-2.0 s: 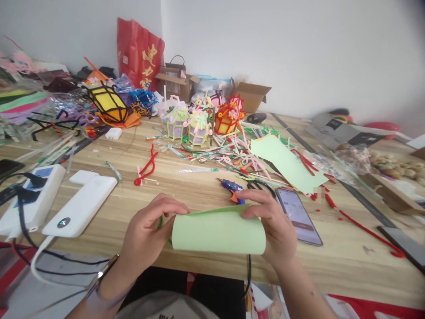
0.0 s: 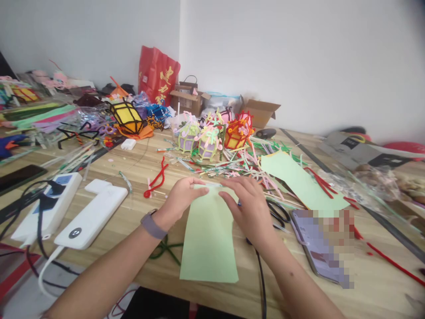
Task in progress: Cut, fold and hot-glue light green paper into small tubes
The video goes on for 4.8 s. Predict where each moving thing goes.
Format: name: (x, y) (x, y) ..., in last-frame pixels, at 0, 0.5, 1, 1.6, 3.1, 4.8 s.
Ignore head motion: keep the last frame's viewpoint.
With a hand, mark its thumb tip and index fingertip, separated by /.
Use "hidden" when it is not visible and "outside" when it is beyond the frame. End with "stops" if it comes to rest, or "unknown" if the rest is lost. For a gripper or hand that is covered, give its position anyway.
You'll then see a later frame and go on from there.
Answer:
light green paper sheet: (209, 236) (206, 241) (209, 246) (206, 239) (200, 226) hidden
blue hot glue gun: (256, 211) (256, 211) (256, 211) (256, 211) (256, 211) (236, 206)
left hand: (212, 188)/(205, 184) (208, 188)/(206, 194) (208, 192)/(212, 198) (203, 188)/(203, 194) (187, 188)/(185, 191) unknown
right hand: (224, 192)/(218, 184) (211, 187)/(207, 187) (213, 191)/(210, 193) (220, 183)/(219, 185) (254, 202)/(264, 219) (226, 207)/(228, 219)

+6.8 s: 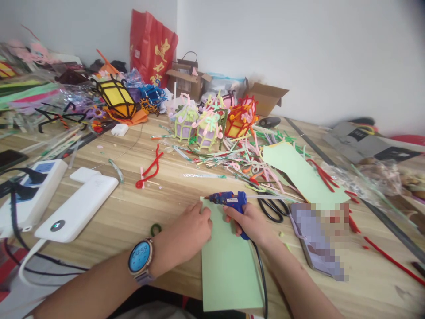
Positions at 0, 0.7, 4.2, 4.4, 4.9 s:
light green paper sheet: (228, 255) (228, 255) hidden (228, 252) (216, 249)
blue hot glue gun: (233, 202) (234, 202) (254, 198) (266, 198) (278, 208)
right hand: (222, 207)/(227, 221) (223, 206)/(231, 223) (241, 203)/(242, 211) (259, 219)/(253, 202) (267, 229)/(265, 210)

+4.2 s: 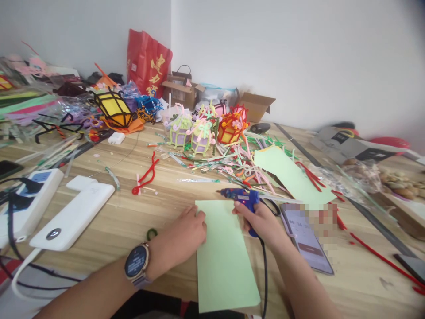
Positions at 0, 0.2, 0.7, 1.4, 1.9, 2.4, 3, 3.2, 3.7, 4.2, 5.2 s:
light green paper sheet: hidden (223, 254) (211, 252) (206, 253) (200, 238) (202, 241) (205, 226) (205, 222) (205, 221) (205, 222) (240, 229)
blue hot glue gun: (245, 199) (254, 198) (264, 205) (252, 206) stops
right hand: (233, 204)/(234, 212) (249, 218)/(244, 203) (257, 228)/(255, 210) (220, 281)/(219, 255) (209, 249)/(206, 242) (218, 239)/(196, 236) (224, 217)/(208, 215) (217, 226)/(207, 220) (221, 231)/(207, 220) (223, 231)/(211, 218) (252, 217)/(243, 215)

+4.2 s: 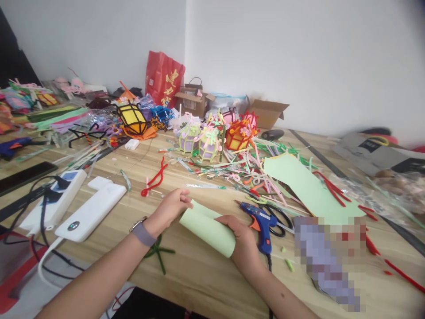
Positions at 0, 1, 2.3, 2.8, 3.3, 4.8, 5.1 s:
light green paper sheet: (208, 229) (239, 238) (241, 245) (240, 250) stops
left hand: (193, 204)/(190, 193) (212, 205)/(215, 203) (214, 209)/(217, 210) (216, 214)/(216, 214) (214, 219)/(213, 219) (223, 232)/(221, 223) (223, 228)/(222, 228)
right hand: (225, 240)/(213, 225) (254, 226)/(244, 224) (253, 230)/(244, 224) (256, 239)/(246, 232) (259, 241)/(246, 235) (260, 235)/(243, 231) (258, 236)/(242, 233)

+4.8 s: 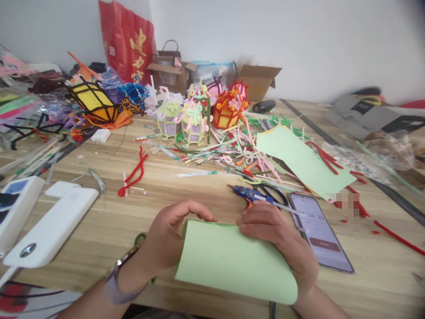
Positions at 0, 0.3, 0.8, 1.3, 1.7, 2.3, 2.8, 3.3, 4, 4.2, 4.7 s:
light green paper sheet: (236, 261) (234, 262) (233, 262) (222, 245) (231, 240) (235, 238) (230, 246) (234, 245) (222, 227) (225, 232) (234, 202)
left hand: (212, 233)/(210, 223) (213, 229)/(211, 230) (209, 226)/(209, 233) (203, 220)/(206, 229) (200, 216)/(208, 209) (192, 211)/(197, 215) (190, 217)/(192, 223) (193, 217)/(196, 212) (195, 233)/(205, 239) (198, 231)/(209, 237) (191, 200)/(196, 200)
right hand: (257, 235)/(237, 233) (255, 237)/(235, 235) (253, 242)/(235, 233) (240, 225)/(233, 205) (252, 222)/(244, 220) (258, 219)/(249, 216) (252, 223)/(243, 220) (260, 228)/(252, 222) (264, 189)/(251, 184) (256, 194)/(244, 185) (271, 193)/(265, 188)

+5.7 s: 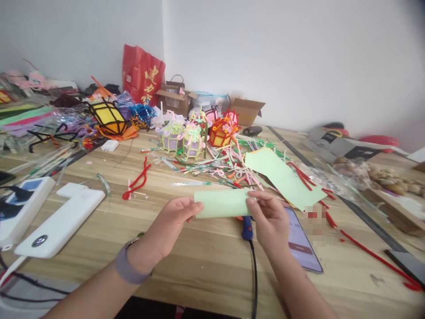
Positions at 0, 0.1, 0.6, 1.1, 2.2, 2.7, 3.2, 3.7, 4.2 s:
light green paper sheet: (222, 203) (219, 205) (221, 208) (216, 207) (205, 196) (203, 196) (196, 186) (191, 183) (190, 183)
blue hot glue gun: (246, 221) (246, 221) (246, 221) (246, 221) (246, 221) (246, 221) (243, 210) (262, 205) (233, 186)
left hand: (205, 203)/(205, 211) (208, 203)/(211, 208) (216, 205)/(217, 203) (207, 201)/(206, 198) (193, 190)/(186, 179) (191, 189)/(190, 185) (184, 186)/(182, 179) (178, 181)/(177, 179) (185, 187)/(181, 178)
right hand: (248, 199)/(246, 196) (246, 200)/(244, 198) (240, 204)/(237, 196) (235, 195)/(230, 193) (211, 178)/(211, 178) (208, 180)/(208, 180) (239, 217)/(250, 234) (244, 218)/(246, 209) (224, 192)/(222, 184)

